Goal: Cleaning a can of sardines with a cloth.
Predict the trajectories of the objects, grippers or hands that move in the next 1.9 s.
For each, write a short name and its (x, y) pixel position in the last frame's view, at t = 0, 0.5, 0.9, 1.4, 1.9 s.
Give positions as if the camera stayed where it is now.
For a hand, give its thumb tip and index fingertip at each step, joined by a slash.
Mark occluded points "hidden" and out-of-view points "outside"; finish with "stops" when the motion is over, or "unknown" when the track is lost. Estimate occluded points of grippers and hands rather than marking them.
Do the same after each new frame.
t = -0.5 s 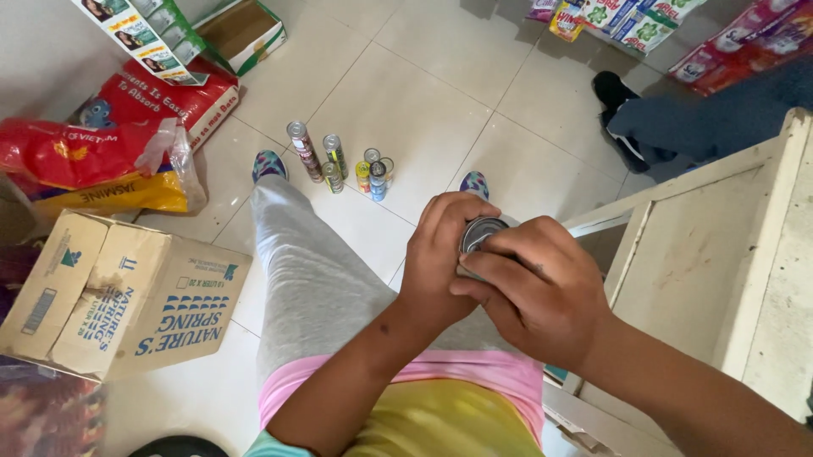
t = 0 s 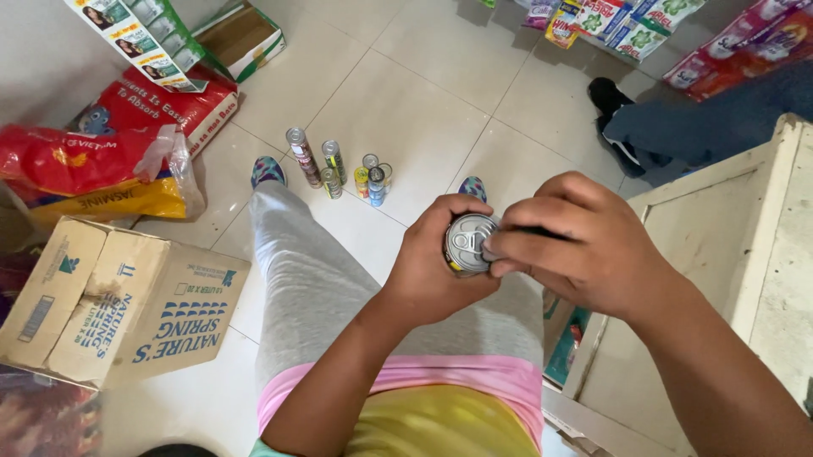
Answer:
green sardine can: (470, 244) (417, 213) (427, 215) (421, 221) (415, 220)
small grey-green cloth: (521, 239) (490, 247) (476, 236) (464, 247) (441, 254)
left hand: (504, 273)/(484, 211) (371, 176)/(423, 185) (384, 179)/(425, 190) (382, 183)/(425, 195) (377, 180)/(425, 195)
right hand: (504, 269)/(494, 245) (472, 256)/(477, 221) (461, 240)/(463, 222) (461, 264)/(445, 248) (452, 275)/(438, 260)

